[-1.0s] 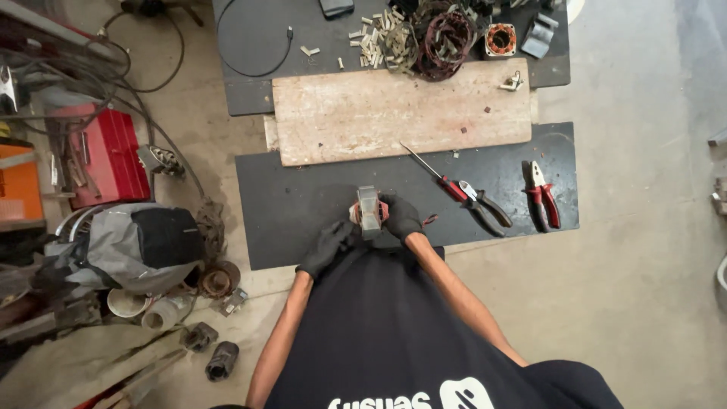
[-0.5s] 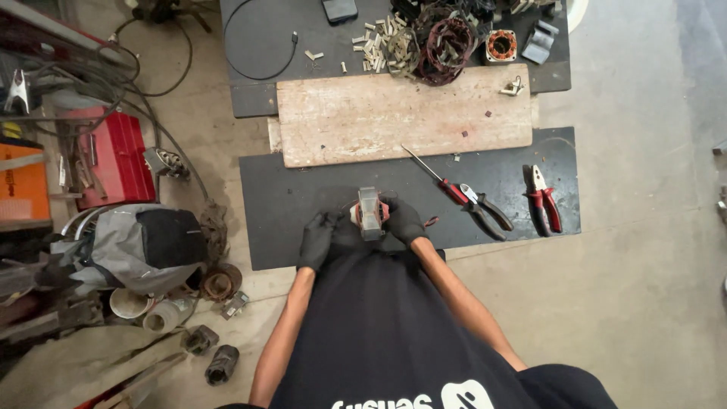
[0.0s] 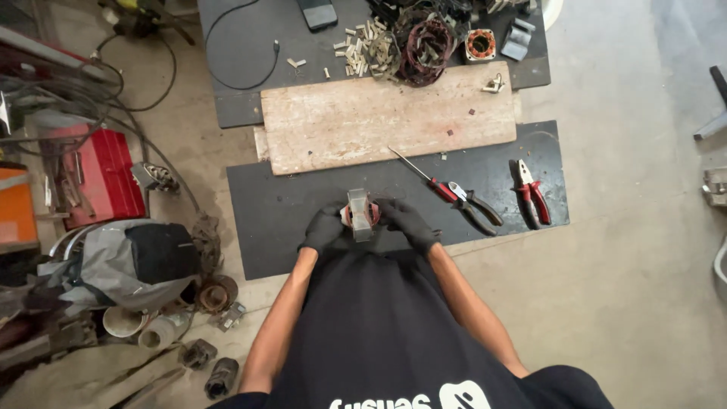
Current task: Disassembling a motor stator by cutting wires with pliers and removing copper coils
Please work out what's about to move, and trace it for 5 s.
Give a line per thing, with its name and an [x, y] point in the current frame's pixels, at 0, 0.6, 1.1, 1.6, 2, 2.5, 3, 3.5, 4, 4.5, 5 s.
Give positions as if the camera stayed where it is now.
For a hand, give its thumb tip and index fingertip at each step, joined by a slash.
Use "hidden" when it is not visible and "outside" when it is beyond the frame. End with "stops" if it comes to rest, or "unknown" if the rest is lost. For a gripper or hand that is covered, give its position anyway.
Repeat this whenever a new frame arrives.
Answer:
gray motor stator with copper coils: [360, 215] [364, 222] [363, 219] [363, 220] [363, 221] [362, 220] [364, 222] [363, 221] [361, 221] [359, 229] [362, 217]
left hand: [353, 215]/[353, 210] [337, 215]/[345, 215] [340, 212]/[336, 217] [360, 225]/[358, 217] [341, 210]/[338, 208] [349, 216]/[341, 214] [354, 213]/[355, 212] [354, 226]/[348, 225] [349, 227]/[346, 210] [356, 216]/[351, 208] [361, 221]/[367, 206]
right hand: [380, 204]/[378, 204] [379, 225]/[379, 222] [370, 217]/[369, 216] [378, 211]/[379, 215] [381, 226]/[383, 229] [378, 222]/[376, 218] [376, 221]/[378, 216] [365, 221]/[359, 209] [362, 223]/[368, 210] [374, 217]/[373, 217] [372, 217]/[372, 207]

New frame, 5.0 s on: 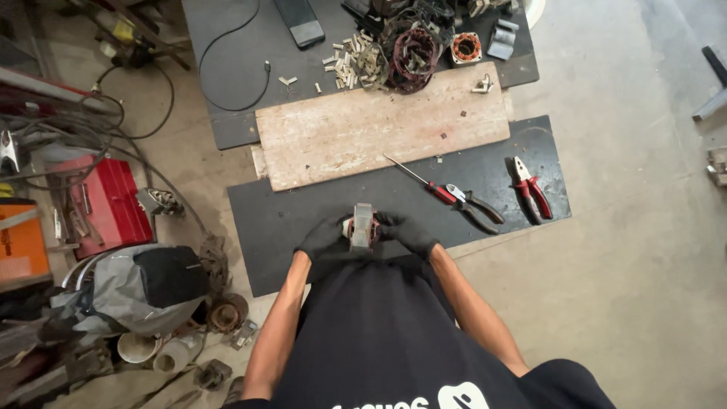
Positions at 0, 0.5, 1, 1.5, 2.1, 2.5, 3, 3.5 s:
left hand: [361, 231]/[366, 216] [357, 209]/[352, 204] [349, 217]/[346, 220] [350, 213]/[349, 214] [363, 210]/[358, 202] [358, 207]/[360, 202] [351, 207]/[346, 199] [366, 214]/[358, 207]
right hand: [372, 227]/[371, 216] [378, 237]/[381, 232] [366, 215]/[366, 205] [368, 218]/[365, 211] [376, 218]/[378, 218] [383, 228]/[384, 225] [358, 216]/[363, 215] [385, 212]/[382, 214]

